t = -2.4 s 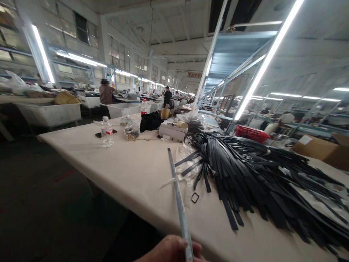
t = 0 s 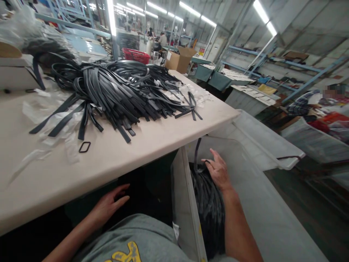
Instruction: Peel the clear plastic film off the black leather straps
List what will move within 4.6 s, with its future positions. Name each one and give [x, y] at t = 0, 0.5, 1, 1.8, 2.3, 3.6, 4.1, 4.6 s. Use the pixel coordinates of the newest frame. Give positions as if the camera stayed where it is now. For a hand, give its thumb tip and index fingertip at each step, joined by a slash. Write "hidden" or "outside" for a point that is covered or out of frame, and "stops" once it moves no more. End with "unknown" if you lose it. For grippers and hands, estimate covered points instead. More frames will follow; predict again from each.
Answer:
black leather strap: hidden hidden hidden hidden hidden [101, 172] [95, 168] [93, 188]
clear plastic film sleeve: hidden hidden hidden [72, 140] [45, 146] [77, 145] [60, 140] [64, 159]
left hand: [129, 195]/[130, 186] [128, 194]/[131, 185] [127, 199]/[129, 184] [94, 192]/[103, 193] [66, 167]/[78, 172] [88, 148]/[94, 148] [62, 140]/[63, 138] [75, 163]/[76, 166]

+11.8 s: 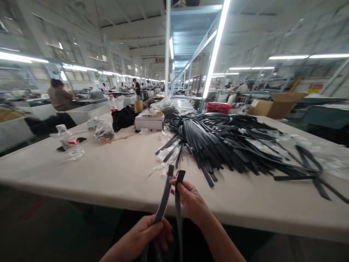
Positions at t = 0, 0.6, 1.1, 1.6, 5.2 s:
black leather strap: [161, 213] [192, 230] [202, 245] [215, 241] hidden
clear plastic film sleeve: [160, 215] [187, 253] [206, 257] [211, 256] hidden
black leather strap: [165, 146] [165, 146] [165, 146] [165, 146] [185, 133]
left hand: [163, 220]/[170, 231] [191, 213]/[195, 218] [200, 227]/[202, 223] [215, 260]/outside unknown
right hand: [178, 183]/[171, 184] [186, 201]/[176, 197] [189, 213]/[179, 210] [226, 211]/[216, 207] [183, 137]/[184, 139]

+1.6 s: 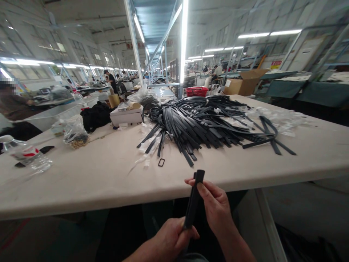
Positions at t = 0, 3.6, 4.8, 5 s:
black leather strap: [147, 138] [162, 120] [173, 173] [160, 178]
clear plastic film sleeve: hidden hidden [146, 162] [147, 174]
right hand: [198, 184]/[190, 183] [161, 125]/[163, 127] [173, 175]/[169, 182] [157, 172]/[154, 176]

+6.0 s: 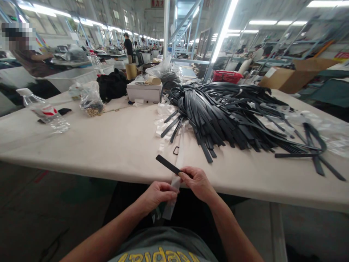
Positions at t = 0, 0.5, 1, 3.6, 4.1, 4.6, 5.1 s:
black leather strap: [173, 169] [178, 170] [220, 250] [205, 194] [173, 198] [35, 227] [117, 209]
clear plastic film sleeve: [176, 182] [181, 191] [192, 183] [196, 163] [170, 167] [130, 189] [101, 206]
left hand: [179, 195]/[178, 195] [186, 213]/[185, 219] [202, 213]/[198, 218] [212, 213]/[215, 215] [171, 198]/[179, 198] unknown
right hand: [179, 173]/[176, 176] [183, 176]/[180, 179] outside unknown

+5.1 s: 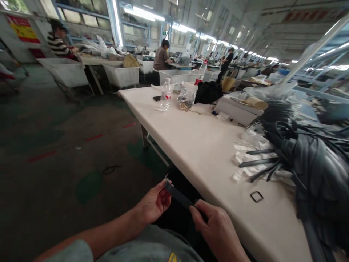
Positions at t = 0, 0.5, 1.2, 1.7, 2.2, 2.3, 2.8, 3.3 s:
black leather strap: [181, 198] [178, 186] [185, 195] [178, 204] [168, 181] [189, 190] outside outside
clear plastic film sleeve: [167, 182] [164, 171] [178, 184] [176, 201] [167, 185] [187, 194] outside outside
left hand: [165, 182]/[168, 183] [178, 185]/[178, 185] [178, 184]/[180, 185] [155, 165]/[161, 166] [172, 155]/[175, 152] [196, 173]/[199, 173] outside outside
right hand: [193, 207]/[201, 224] [186, 195]/[189, 207] [199, 206]/[186, 201] [218, 230]/[207, 232] [232, 215]/[216, 216] [245, 206]/[229, 204] outside/[321, 253] unknown

